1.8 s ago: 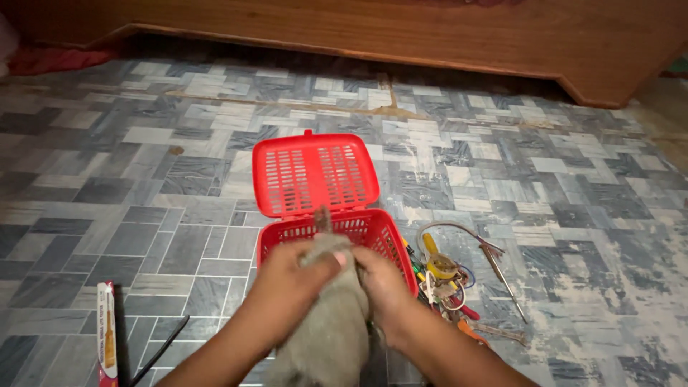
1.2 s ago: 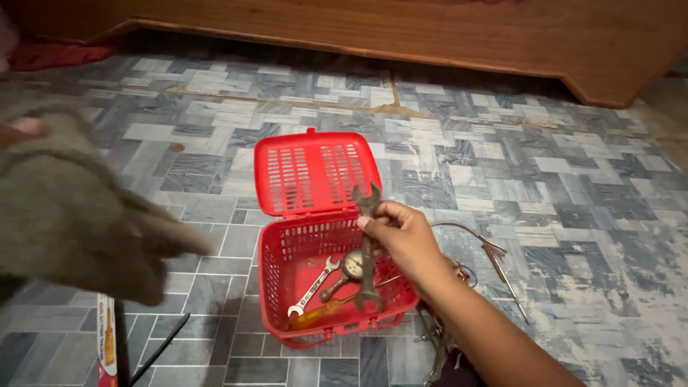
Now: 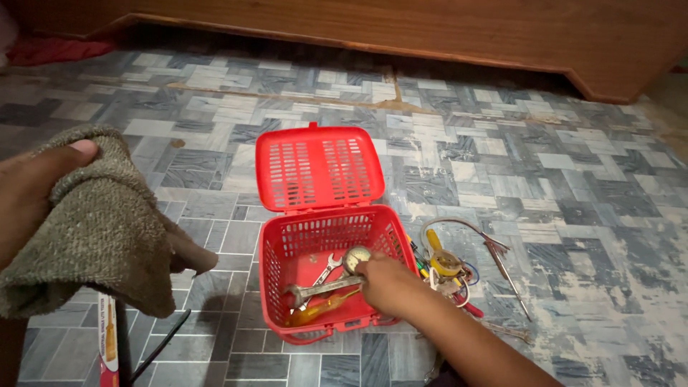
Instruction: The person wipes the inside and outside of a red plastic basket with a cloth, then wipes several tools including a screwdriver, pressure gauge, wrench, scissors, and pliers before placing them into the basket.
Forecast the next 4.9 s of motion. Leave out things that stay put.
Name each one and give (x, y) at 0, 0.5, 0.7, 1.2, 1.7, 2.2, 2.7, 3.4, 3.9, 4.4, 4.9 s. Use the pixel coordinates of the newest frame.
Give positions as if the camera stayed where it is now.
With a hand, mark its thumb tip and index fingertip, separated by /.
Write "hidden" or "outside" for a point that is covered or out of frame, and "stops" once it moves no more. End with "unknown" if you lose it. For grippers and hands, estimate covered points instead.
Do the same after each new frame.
grey-green cloth: (97, 231) (108, 235) (110, 235) (116, 238) (118, 236) (123, 240) (223, 257) (242, 273) (189, 263) (275, 299) (251, 273)
long thin metal rod tool: (510, 282) (510, 282) (510, 282) (510, 282) (509, 273) (512, 286) (404, 188) (348, 263) (398, 179) (287, 209) (362, 233)
left hand: (90, 148)/(119, 169) (98, 156)/(124, 177) (99, 158)/(126, 180) (110, 161)/(136, 183) (111, 160)/(134, 182) (120, 161)/(139, 181) (226, 189)/(221, 175) (301, 269)/(313, 244) (198, 216)/(194, 194) (290, 228)/(305, 234) (334, 290)/(334, 256)
right hand: (367, 284)/(357, 273) (459, 224)/(458, 220) (483, 275)/(487, 278) (459, 281)/(461, 287) (505, 288)/(508, 277) (511, 273)/(510, 281) (405, 229)/(384, 199) (362, 271)/(342, 247) (412, 219)/(391, 199) (322, 273)/(315, 253) (345, 240)/(335, 253)

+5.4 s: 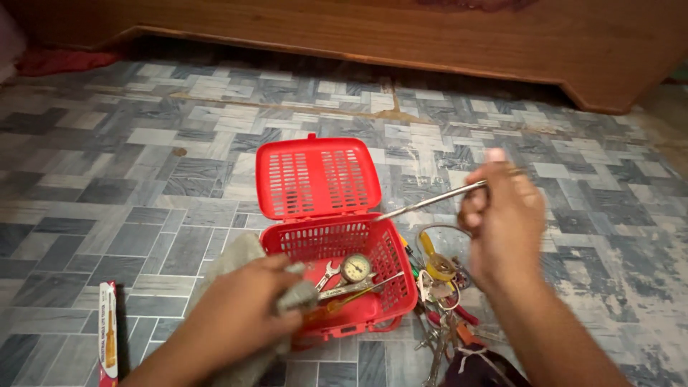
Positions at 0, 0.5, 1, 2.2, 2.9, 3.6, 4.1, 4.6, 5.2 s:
grey-green cloth: (239, 274) (245, 271) (211, 303) (214, 297) (225, 292) (224, 293) (223, 294) (226, 299) (298, 308)
long thin metal rod tool: (446, 196) (369, 245) (413, 202) (330, 287) (330, 287) (330, 287) (330, 287) (330, 287) hidden
small shiny metal T-handle tool: hidden hidden hidden hidden hidden (416, 326) (416, 326) (431, 273) (358, 277)
silver combination spanner: (436, 360) (436, 360) (436, 360) (436, 360) (433, 359) (439, 330) (444, 331) (451, 331) hidden
left hand: (304, 310)/(305, 282) (327, 306)/(331, 247) (243, 253)/(235, 233) (241, 240)/(229, 227) (253, 235)/(240, 230) (251, 236)/(238, 227) (249, 237)/(238, 227) (249, 239)/(241, 228) (335, 292)/(336, 244)
right hand: (478, 167)/(463, 184) (383, 216)/(368, 242) (462, 181)/(437, 201) (452, 245)/(453, 242) (438, 328)/(445, 311) (458, 302)/(459, 298) (437, 315)/(440, 306) (437, 273)/(423, 264) (364, 281)/(343, 265)

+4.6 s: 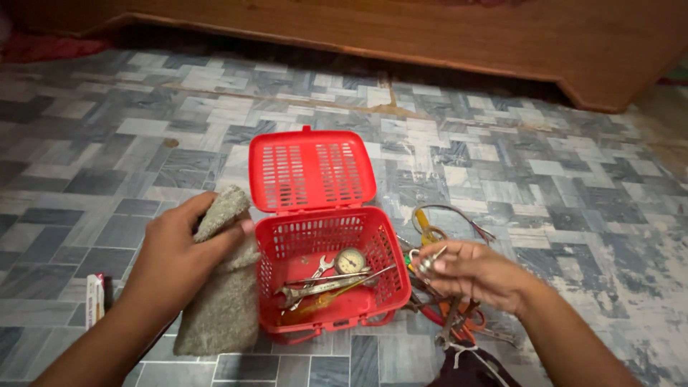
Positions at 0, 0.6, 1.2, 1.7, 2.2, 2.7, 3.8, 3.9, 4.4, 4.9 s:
grey-green cloth: (222, 285) (295, 295) (286, 311) (284, 280) (298, 310) (290, 308) (277, 302) (276, 302) (280, 316) (204, 265)
small shiny metal T-handle tool: (429, 262) (356, 266) (341, 267) (342, 272) (344, 277) (347, 272) (340, 262) (340, 257) (334, 266) (342, 269)
left hand: (247, 225)/(237, 213) (333, 279)/(335, 231) (312, 256)/(307, 236) (347, 287)/(335, 251) (317, 273)/(317, 254) (314, 257)/(311, 242) (295, 277)/(307, 251) (308, 287)/(321, 264) (303, 271)/(324, 260) (201, 198)/(219, 181)
right hand: (435, 262)/(421, 253) (363, 269)/(342, 253) (365, 271)/(342, 256) (348, 289)/(336, 254) (331, 300)/(315, 274) (345, 289)/(330, 250) (348, 275)/(354, 262) (350, 266)/(351, 254) (337, 285)/(340, 258) (347, 266)/(341, 261)

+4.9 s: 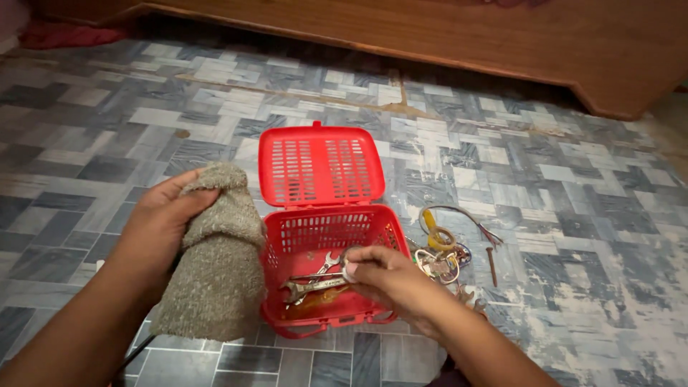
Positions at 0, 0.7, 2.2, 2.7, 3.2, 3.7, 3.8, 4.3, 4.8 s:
grey-green cloth: (215, 258) (179, 231) (182, 235) (191, 237) (299, 317) (281, 286) (267, 237) (305, 245) (256, 216)
small shiny metal T-handle tool: (349, 269) (294, 290) stops
orange-handled scissors: (472, 311) (472, 311) (509, 297) (530, 220) (389, 202) (362, 236) (351, 245) (346, 247) (342, 250)
silver combination spanner: hidden (459, 315) (412, 345) stops
left hand: (215, 191)/(233, 176) (163, 167)/(179, 163) (171, 172)/(186, 166) (176, 169)/(192, 167) (320, 266)/(333, 233) (292, 216)/(273, 199) (260, 180)/(230, 162) (400, 301)/(430, 261) (261, 215)/(269, 161)
right hand: (355, 266)/(348, 260) (479, 294)/(486, 287) (535, 273)/(551, 286) (594, 196)/(571, 213) (450, 211)/(410, 210) (411, 229)/(374, 230) (415, 228)/(369, 234) (404, 246)/(367, 242) (397, 231)/(346, 231)

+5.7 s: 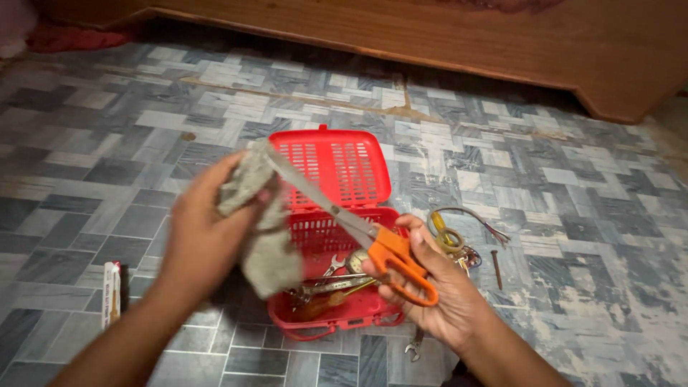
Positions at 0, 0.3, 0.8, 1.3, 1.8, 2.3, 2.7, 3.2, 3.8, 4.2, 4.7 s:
grey-green cloth: (263, 220) (330, 253) (302, 222) (358, 271) (300, 290) (226, 210) (203, 199) (204, 200) (209, 199) stops
orange-handled scissors: (365, 234) (354, 235) (377, 240) (384, 298) (327, 248) (363, 269) (352, 260) (365, 257) (352, 244) (345, 254) (339, 262)
left hand: (254, 199)/(250, 158) (317, 216)/(302, 200) (309, 221)/(277, 181) (358, 264)/(359, 224) (392, 298)/(410, 266) (232, 185)/(201, 150) (197, 172)/(163, 140) (202, 171)/(168, 142) (208, 176)/(177, 146) (210, 178)/(181, 146) (213, 179)/(183, 149)
right hand: (421, 231)/(399, 227) (384, 253)/(365, 244) (405, 228)/(357, 246) (394, 257)/(357, 273) (394, 265)/(366, 275) (403, 263)/(355, 265) (377, 284)/(362, 253) (394, 281)/(382, 246) (387, 228)/(387, 216) (380, 216)/(376, 210) (361, 241)/(372, 210)

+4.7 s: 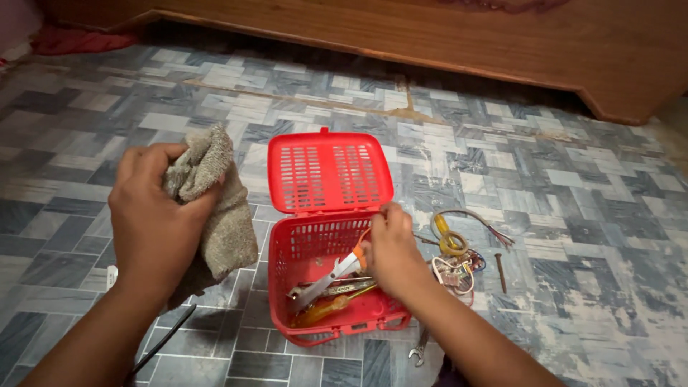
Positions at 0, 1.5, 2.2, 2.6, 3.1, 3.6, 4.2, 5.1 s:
grey-green cloth: (217, 206) (205, 213) (238, 217) (295, 251) (340, 283) (297, 253) (271, 263) (292, 245)
orange-handled scissors: (344, 267) (394, 242) stops
green-handled screwdriver: hidden hidden (446, 241) (417, 197) (309, 219) (346, 258) (337, 251) (336, 235)
left hand: (217, 183)/(187, 153) (203, 173)/(170, 158) (246, 189)/(224, 167) (303, 239)/(293, 195) (378, 312)/(393, 260) (292, 243)/(294, 195) (284, 229)/(273, 198) (273, 198)/(257, 193)
right hand: (364, 244)/(376, 213) (475, 297)/(480, 295) (461, 258)/(459, 264) (433, 232)/(413, 215) (364, 283)/(349, 267) (374, 287)/(352, 264) (398, 289)/(360, 253) (375, 259)/(355, 278)

